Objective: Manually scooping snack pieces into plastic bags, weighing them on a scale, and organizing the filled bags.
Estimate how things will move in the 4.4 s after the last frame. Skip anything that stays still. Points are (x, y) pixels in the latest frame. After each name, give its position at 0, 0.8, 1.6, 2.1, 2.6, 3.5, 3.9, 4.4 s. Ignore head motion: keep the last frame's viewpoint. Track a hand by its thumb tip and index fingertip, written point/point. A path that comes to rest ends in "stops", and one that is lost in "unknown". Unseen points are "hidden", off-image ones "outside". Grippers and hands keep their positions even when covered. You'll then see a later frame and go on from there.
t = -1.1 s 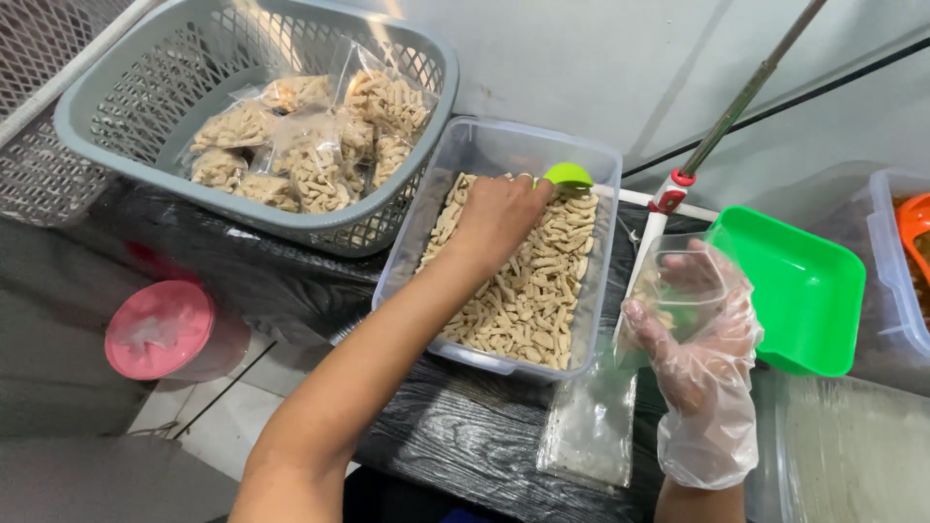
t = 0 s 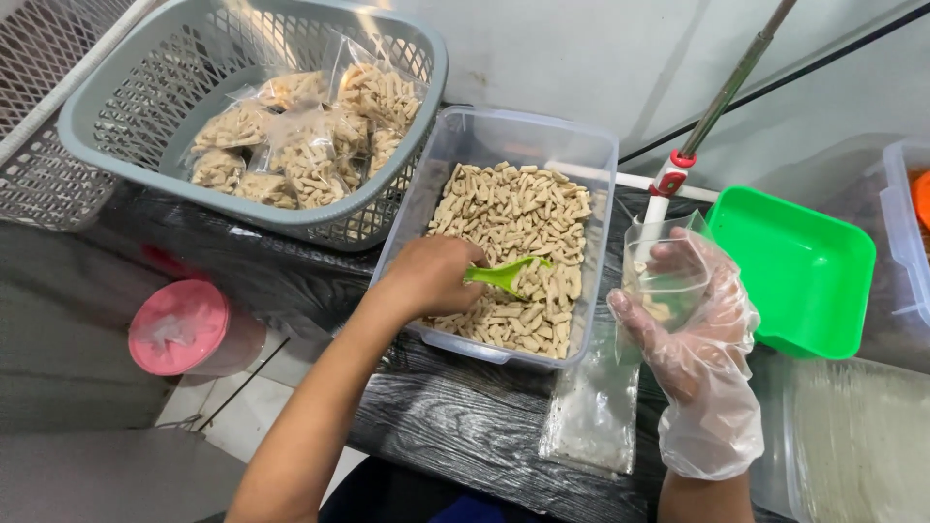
lime green plastic scoop: (501, 275) (485, 235) (516, 166) (479, 162) (504, 269) (506, 288) (495, 279) (459, 207)
clear plastic snack bag: (664, 282) (585, 288) (576, 231) (628, 229) (632, 251) (651, 292) (641, 288) (591, 274)
left hand: (481, 284)/(485, 275) (438, 247)/(438, 234) (447, 217)/(465, 212) (456, 226)/(436, 198) (459, 277)/(463, 282) (486, 300)/(485, 294) (470, 283)/(464, 266) (424, 225)/(409, 214)
right hand: (617, 297)/(679, 234) (573, 323)/(608, 256) (557, 241)/(596, 190) (584, 223)/(674, 154) (579, 251)/(667, 177) (608, 299)/(664, 228) (601, 291)/(654, 226) (573, 296)/(599, 239)

